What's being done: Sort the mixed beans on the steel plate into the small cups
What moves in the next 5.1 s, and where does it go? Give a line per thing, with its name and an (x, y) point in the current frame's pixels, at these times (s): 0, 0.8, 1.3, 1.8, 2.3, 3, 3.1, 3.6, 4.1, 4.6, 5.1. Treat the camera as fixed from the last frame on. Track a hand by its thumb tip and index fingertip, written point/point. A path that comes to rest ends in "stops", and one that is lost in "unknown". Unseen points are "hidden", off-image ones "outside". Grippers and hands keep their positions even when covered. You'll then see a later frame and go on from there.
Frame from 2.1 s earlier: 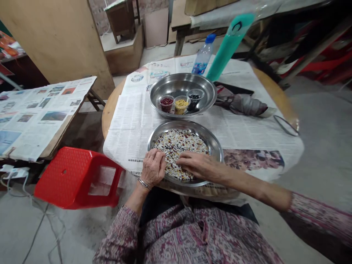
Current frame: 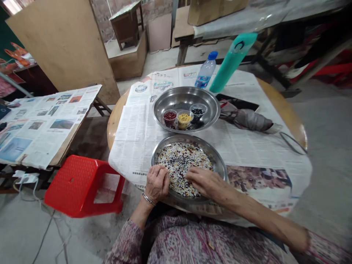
left hand: (167, 174)/(170, 173) (176, 174)/(178, 166) (183, 155)/(186, 150) (183, 169)/(186, 167) (196, 169)/(200, 169) (196, 178)/(201, 176) (203, 173)/(206, 171) (178, 162)/(180, 157) (193, 162)/(196, 161) (205, 161)/(206, 156) (187, 177)/(184, 175)
right hand: (193, 177)/(189, 180) (187, 164)/(182, 165) (200, 167)/(191, 165) (196, 167)/(190, 167) (208, 164)/(197, 157) (213, 167)/(205, 157) (216, 166)/(209, 158) (207, 166)/(204, 166) (211, 167)/(207, 166) (216, 166)/(208, 165) (215, 166)/(208, 166)

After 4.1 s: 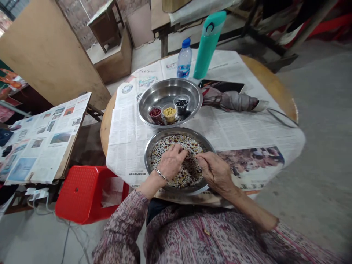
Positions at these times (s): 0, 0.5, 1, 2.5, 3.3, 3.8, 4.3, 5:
left hand: (183, 157)/(187, 155) (195, 153)/(196, 148) (178, 172)/(176, 171) (182, 161)/(188, 152) (173, 169)/(177, 166) (180, 154)/(185, 153) (185, 158)/(191, 150) (171, 167)/(175, 165)

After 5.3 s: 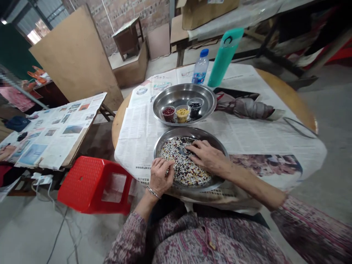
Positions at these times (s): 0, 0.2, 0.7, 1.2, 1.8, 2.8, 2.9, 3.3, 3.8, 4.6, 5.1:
left hand: (172, 165)/(176, 165) (172, 166)/(175, 164) (168, 164)/(172, 164) (166, 166)/(170, 163) (167, 164)/(172, 163) (164, 163)/(169, 159) (163, 163)/(168, 158) (164, 163)/(168, 159) stops
right hand: (192, 155)/(187, 152) (190, 156)/(187, 159) (179, 170)/(174, 175) (186, 150)/(184, 149) (180, 161)/(177, 162) (168, 152)/(167, 144) (165, 159)/(162, 152) (191, 173)/(191, 177) (186, 146)/(181, 143) (196, 152)/(193, 148) (183, 176)/(182, 179)

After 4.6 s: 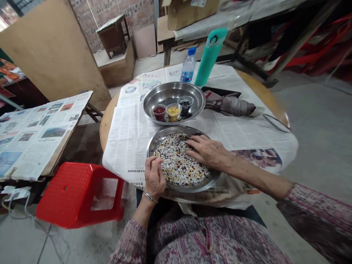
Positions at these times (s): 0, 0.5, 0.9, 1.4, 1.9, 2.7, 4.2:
left hand: (158, 165)/(164, 162) (159, 166)/(165, 162) (161, 165)/(167, 162) (165, 167)/(167, 163) (170, 169)/(171, 166) (168, 169)/(169, 161) (167, 168)/(168, 160)
right hand: (189, 151)/(186, 147) (178, 178)/(177, 181) (191, 148)/(187, 147) (171, 177)/(168, 175) (178, 144)/(176, 141) (174, 172)/(169, 175) (164, 155)/(160, 152)

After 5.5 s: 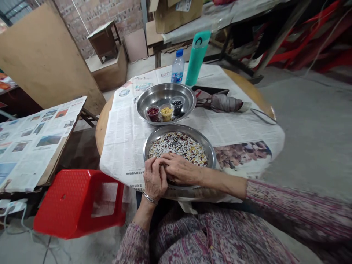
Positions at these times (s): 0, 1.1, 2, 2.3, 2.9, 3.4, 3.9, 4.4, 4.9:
left hand: (161, 168)/(163, 160) (162, 168)/(164, 161) (162, 168)/(162, 160) (161, 167)/(163, 160) (175, 176)/(167, 156) (180, 164)/(187, 155) (171, 149)/(171, 146) (193, 162)/(195, 158) (179, 148)/(168, 136)
right hand: (163, 174)/(162, 173) (190, 173)/(188, 178) (170, 161)/(167, 161) (166, 142)/(164, 138) (191, 156)/(187, 158) (199, 155)/(193, 155) (200, 153)/(197, 153) (204, 152)/(203, 159) (206, 151)/(200, 156)

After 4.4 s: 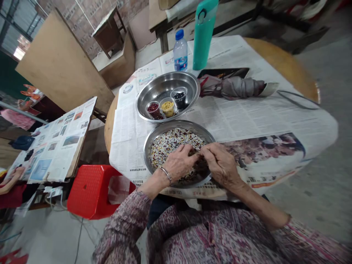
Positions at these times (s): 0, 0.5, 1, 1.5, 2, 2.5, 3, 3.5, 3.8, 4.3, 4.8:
left hand: (194, 160)/(197, 156) (180, 145)/(169, 133) (196, 165)/(198, 159) (183, 154)/(172, 137) (206, 168)/(202, 145) (183, 158)/(174, 135) (202, 167)/(201, 143) (170, 166)/(164, 151) (175, 173)/(179, 163) (186, 159)/(185, 146) (194, 162)/(195, 141)
right hand: (203, 150)/(203, 157) (204, 150)/(199, 154) (211, 149)/(206, 154) (210, 149)/(205, 154) (210, 148)/(204, 153) (209, 148)/(206, 154) (208, 148)/(204, 153) (206, 149)/(204, 154) stops

